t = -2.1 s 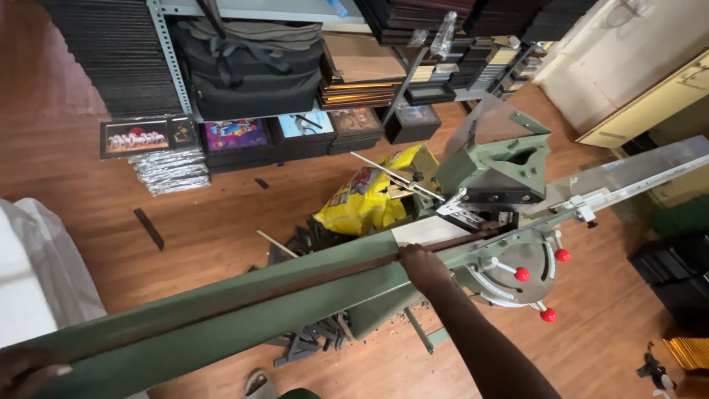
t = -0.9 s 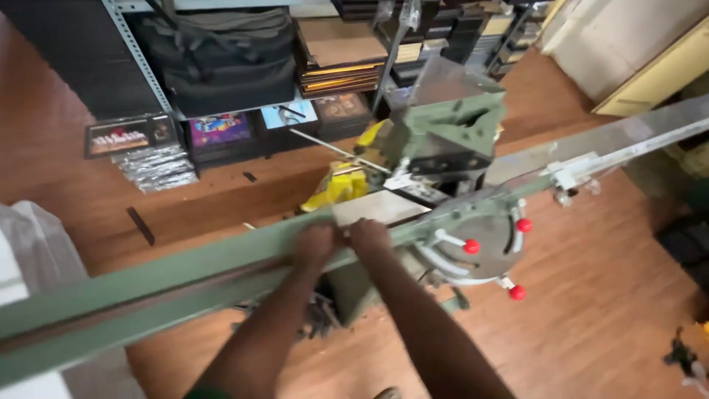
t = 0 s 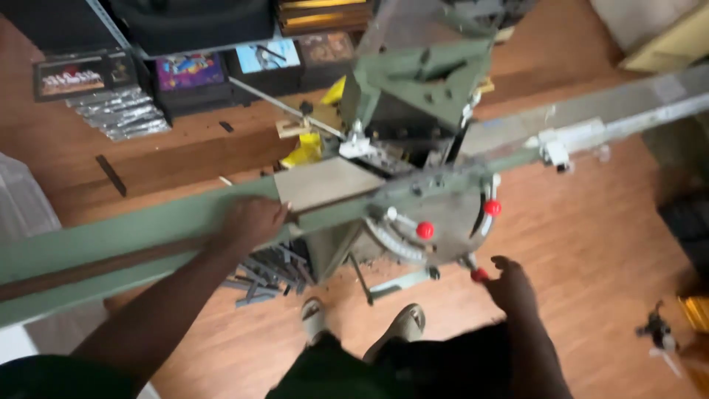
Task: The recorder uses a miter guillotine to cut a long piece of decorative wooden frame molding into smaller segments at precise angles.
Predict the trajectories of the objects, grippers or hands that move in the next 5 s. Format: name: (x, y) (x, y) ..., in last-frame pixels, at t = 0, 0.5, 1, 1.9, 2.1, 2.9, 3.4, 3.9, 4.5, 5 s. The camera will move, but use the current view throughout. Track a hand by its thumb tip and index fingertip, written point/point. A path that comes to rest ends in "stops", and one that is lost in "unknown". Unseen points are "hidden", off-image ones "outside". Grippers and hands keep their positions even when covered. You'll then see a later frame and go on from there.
long brown wooden molding strip: (205, 242) (258, 229) (269, 224) (276, 228) stops
metal lever with red ball knob: (479, 275) (483, 281) (491, 275) (498, 272) (498, 271) (505, 262) (511, 241) (512, 242) (515, 227) (510, 232)
left hand: (288, 209)/(274, 216) (294, 230)/(303, 209) (291, 229)/(302, 211) (290, 237)/(310, 211) (279, 240)/(308, 214) (282, 238)/(309, 210) stops
right hand: (479, 280)/(491, 269) (463, 272)/(475, 264) (482, 301)/(489, 292) (478, 265)/(481, 258) (477, 265)/(483, 259) (485, 256)/(491, 253) (495, 240)/(501, 237) (491, 243)/(497, 241) (496, 230)/(498, 226) (491, 231)/(494, 227)

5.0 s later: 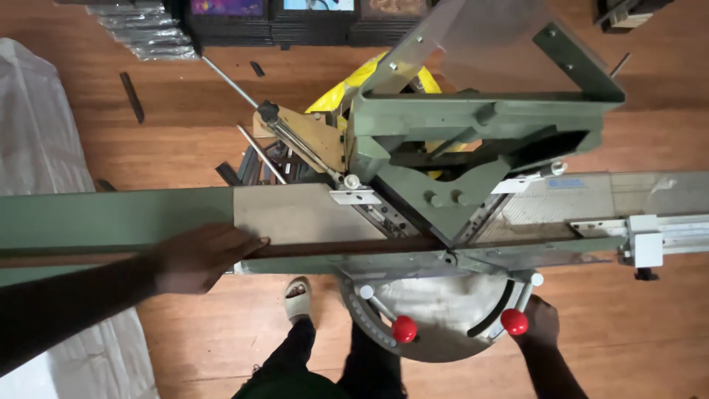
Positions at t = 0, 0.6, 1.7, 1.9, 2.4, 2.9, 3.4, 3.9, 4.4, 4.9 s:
long brown wooden molding strip: (222, 253) (240, 244) (197, 256) (186, 256) (175, 227) (244, 249) (261, 247) (280, 247) (272, 249) (252, 262)
metal lever with red ball knob: (535, 317) (539, 310) (483, 360) (483, 358) (479, 364) (481, 363) (481, 360) (482, 359) (480, 359) (493, 347)
left hand: (223, 264)/(265, 236) (226, 258)/(269, 230) (222, 268)/(264, 247) (228, 260)/(266, 245) (258, 230)/(292, 225) (350, 254)/(369, 244) (316, 248)/(334, 239) (310, 251)/(312, 246) (329, 246)/(332, 243) (314, 258)/(311, 252)
right hand: (510, 307)/(516, 303) (516, 303)/(520, 298) (463, 333)/(478, 335) (464, 339)/(477, 340) (462, 342)/(474, 341) (464, 338)/(476, 338) (465, 337)/(475, 337) (470, 339)/(477, 336) (463, 339)/(472, 338) (474, 331)/(481, 332)

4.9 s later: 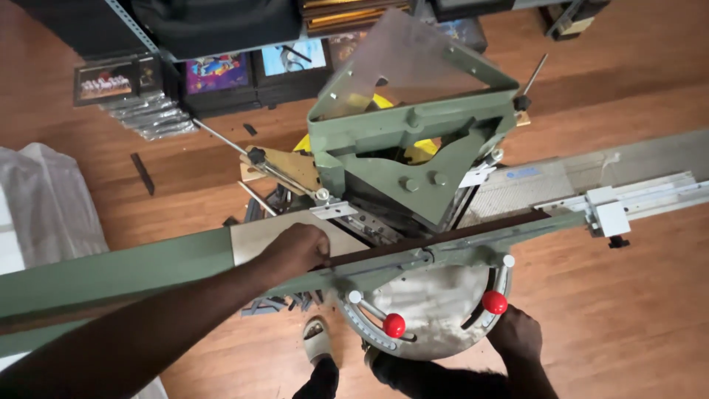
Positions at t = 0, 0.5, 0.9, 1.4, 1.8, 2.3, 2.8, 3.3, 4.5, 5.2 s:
long brown wooden molding strip: (271, 273) (270, 279) (268, 277) (272, 275) (272, 274) (268, 269) (258, 277) (271, 266) (206, 276) (204, 269)
short mitered molding segment: hidden hidden hidden hidden hidden hidden hidden hidden (489, 212) (618, 196)
metal lever with red ball knob: (512, 327) (511, 336) (507, 337) (515, 322) (507, 335) (520, 305) (512, 325) (523, 298) (485, 348) (485, 348)
left hand: (325, 261)/(321, 257) (326, 258)/(323, 259) (321, 259)/(318, 257) (319, 258)/(320, 259) (322, 254)/(322, 252) (323, 252)/(321, 250) (319, 256)/(319, 254) (319, 253)/(320, 251) (321, 250)/(324, 247) (317, 240)/(320, 240)
right hand: (490, 315)/(497, 316) (488, 323)/(499, 323) (485, 326)/(496, 327) (494, 314)/(502, 314) (489, 317)/(498, 317) (494, 297)/(503, 295) (489, 313)/(497, 313) (501, 293)/(507, 289) (496, 299)/(506, 280) (565, 207)/(568, 201)

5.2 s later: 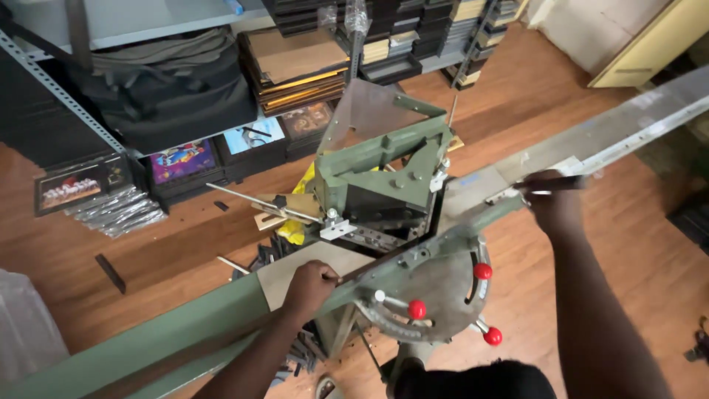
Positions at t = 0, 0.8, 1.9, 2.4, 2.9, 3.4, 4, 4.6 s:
long brown wooden molding strip: (238, 331) (264, 321) (307, 307) (284, 315) (295, 311) (292, 318) (293, 315) (296, 309)
short mitered molding segment: (551, 184) (445, 280) stops
metal lever with red ball knob: (492, 335) (492, 335) (502, 336) (503, 324) (515, 300) (513, 309) (518, 291) (516, 288)
right hand: (519, 201)/(520, 196) (441, 313)/(433, 324) (495, 331)/(499, 328) (480, 316)/(491, 316) (491, 295)/(500, 294) (490, 304)/(499, 301) (494, 290)/(501, 287) (493, 289)/(498, 284)

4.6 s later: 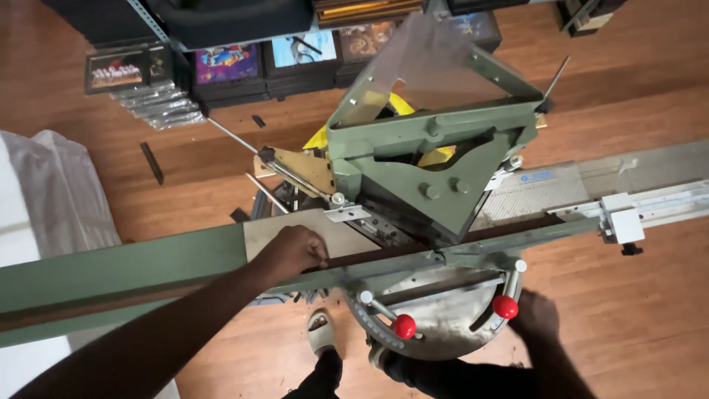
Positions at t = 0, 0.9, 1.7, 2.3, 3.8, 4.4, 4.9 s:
long brown wooden molding strip: (271, 274) (242, 275) (195, 278) (208, 281) (288, 262) (285, 271) (283, 274)
short mitered molding segment: hidden (510, 218) (502, 212) (526, 345) (452, 301) stops
metal lever with red ball knob: (533, 311) (520, 337) (499, 340) hidden (507, 340) (528, 323) (524, 329)
left hand: (319, 263)/(323, 262) (319, 260)/(323, 258) (312, 250)/(314, 250) (331, 249)/(335, 250) (352, 246)/(362, 244) (343, 252)/(342, 254) (347, 252)/(344, 251)
right hand: (506, 301)/(513, 297) (495, 310)/(505, 305) (535, 215)/(518, 204) (483, 349)/(482, 342) (484, 341)/(505, 325) (502, 310)/(513, 312) (499, 313)/(506, 312)

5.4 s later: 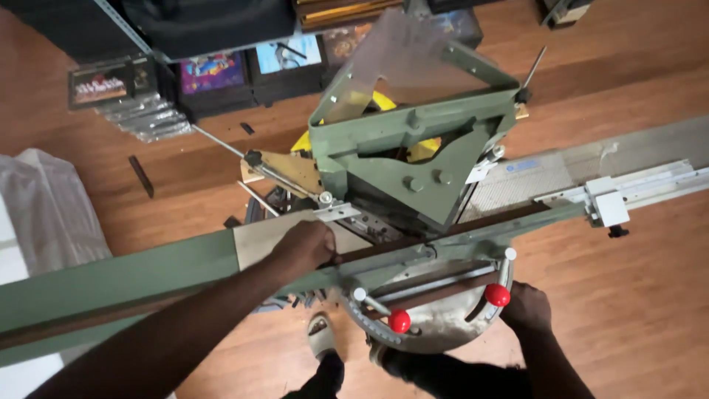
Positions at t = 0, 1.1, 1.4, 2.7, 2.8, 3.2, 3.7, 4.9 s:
long brown wooden molding strip: (266, 277) (262, 274) (253, 276) (196, 269) (198, 265) (248, 274) (257, 272) (292, 268)
short mitered molding segment: hidden hidden hidden (600, 176) outside (440, 319) (434, 312) (434, 312)
metal lever with red ball knob: (524, 304) (524, 291) (520, 290) (504, 317) stops
left hand: (331, 248)/(328, 246) (324, 232)/(323, 245) (323, 250)/(318, 249) (334, 233)/(332, 232) (334, 232)/(332, 230) (376, 231)/(378, 223) (260, 269)/(270, 265) (322, 258)/(327, 253)
right hand: (499, 294)/(505, 291) (497, 285)/(505, 283) (496, 283)/(503, 281) (553, 195)/(556, 185) (582, 207)/(594, 215) (425, 325)/(420, 322) (434, 360)/(426, 366) (478, 355)/(480, 349)

